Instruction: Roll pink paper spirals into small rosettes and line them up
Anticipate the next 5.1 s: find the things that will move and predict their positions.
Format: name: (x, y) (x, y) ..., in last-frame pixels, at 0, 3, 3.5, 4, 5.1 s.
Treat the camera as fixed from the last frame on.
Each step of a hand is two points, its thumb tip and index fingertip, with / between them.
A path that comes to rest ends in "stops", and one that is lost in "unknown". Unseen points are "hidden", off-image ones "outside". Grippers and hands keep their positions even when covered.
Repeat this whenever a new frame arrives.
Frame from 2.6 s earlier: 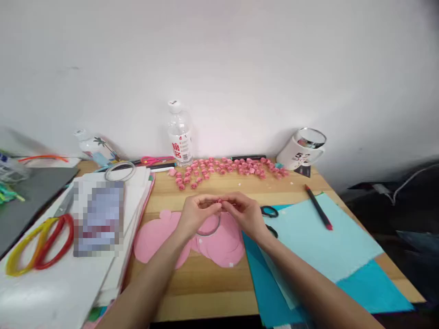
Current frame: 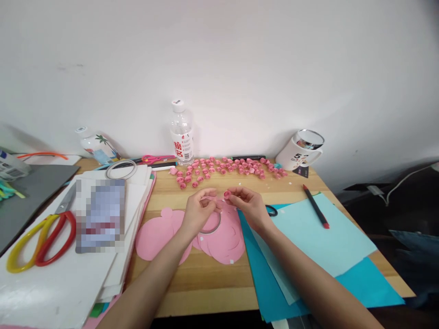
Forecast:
pink paper spiral: (226, 239) (226, 239) (228, 240) (227, 236) (225, 209)
left hand: (218, 201)/(218, 193) (203, 212)/(209, 218) (233, 252)/(239, 234) (232, 228)/(234, 233) (215, 195)/(214, 185)

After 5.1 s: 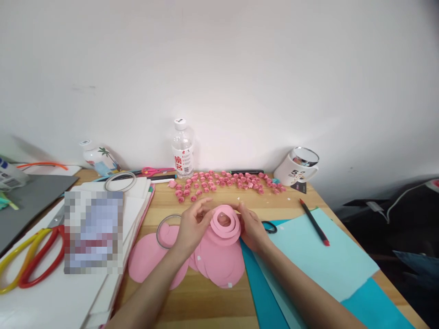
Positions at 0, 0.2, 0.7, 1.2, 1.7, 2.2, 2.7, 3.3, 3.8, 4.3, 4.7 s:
pink paper spiral: (224, 225) (224, 223) (229, 210) (223, 223) (221, 232) (219, 234) stops
left hand: (215, 210)/(213, 200) (212, 209)/(210, 202) (227, 218)/(233, 231) (217, 210)/(220, 210) (219, 212)/(218, 216) (221, 214)/(221, 219) (223, 219)/(220, 221) stops
right hand: (236, 206)/(225, 209) (228, 217)/(224, 213) (240, 206)/(234, 202) (231, 214)/(227, 211) (223, 222)/(221, 223) (229, 216)/(225, 219) (227, 219)/(224, 225) (225, 225)/(221, 221) stops

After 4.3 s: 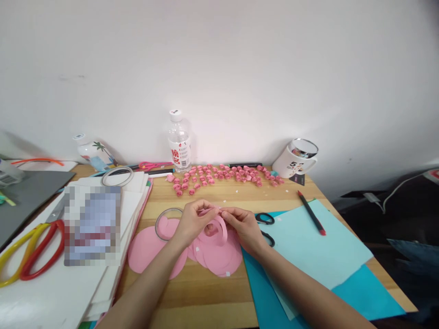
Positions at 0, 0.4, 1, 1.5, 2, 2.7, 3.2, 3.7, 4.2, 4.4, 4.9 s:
right hand: (223, 214)/(217, 212) (223, 214)/(218, 213) (222, 215)/(223, 215) (224, 213)/(219, 210) (223, 213)/(219, 211) (224, 213)/(223, 214) (225, 212)/(226, 208) stops

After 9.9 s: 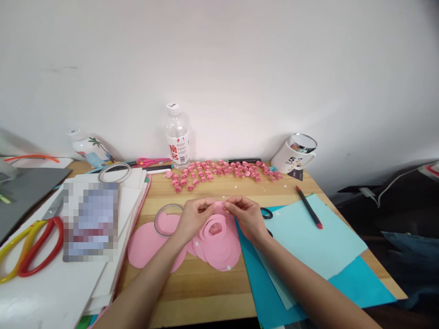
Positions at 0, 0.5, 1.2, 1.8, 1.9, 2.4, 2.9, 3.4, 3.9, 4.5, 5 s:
right hand: (226, 205)/(228, 203) (226, 204)/(225, 200) (226, 204)/(227, 202) (226, 204)/(228, 202) (226, 205)/(228, 203) (225, 204)/(224, 200) (225, 205)/(226, 202) (223, 209)/(227, 208) (222, 210)/(225, 208) (222, 211)/(218, 209) (252, 183)/(238, 171)

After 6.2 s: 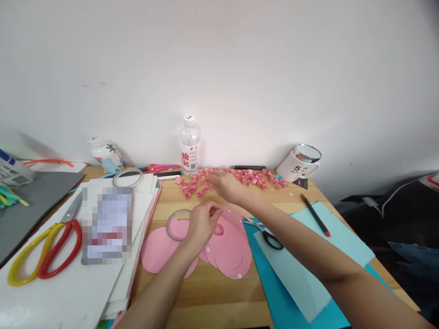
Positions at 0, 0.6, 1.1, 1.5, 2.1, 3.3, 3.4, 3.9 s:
long black pen: (169, 174) (167, 172) (166, 171) (205, 171) (215, 165) (214, 167) (214, 167) hidden
left hand: (221, 209)/(219, 213) (204, 214)/(204, 215) (212, 206)/(209, 212) (214, 206)/(213, 210) (218, 206)/(216, 211) (214, 208)/(212, 214) (212, 206)/(209, 213) (213, 207)/(213, 211)
right hand: (216, 181)/(208, 181) (171, 176)/(169, 177) (181, 178)/(181, 179) (232, 169)/(227, 168) (232, 165)/(228, 165) (180, 182)/(175, 183) (176, 183)/(174, 185) (194, 171)/(195, 158)

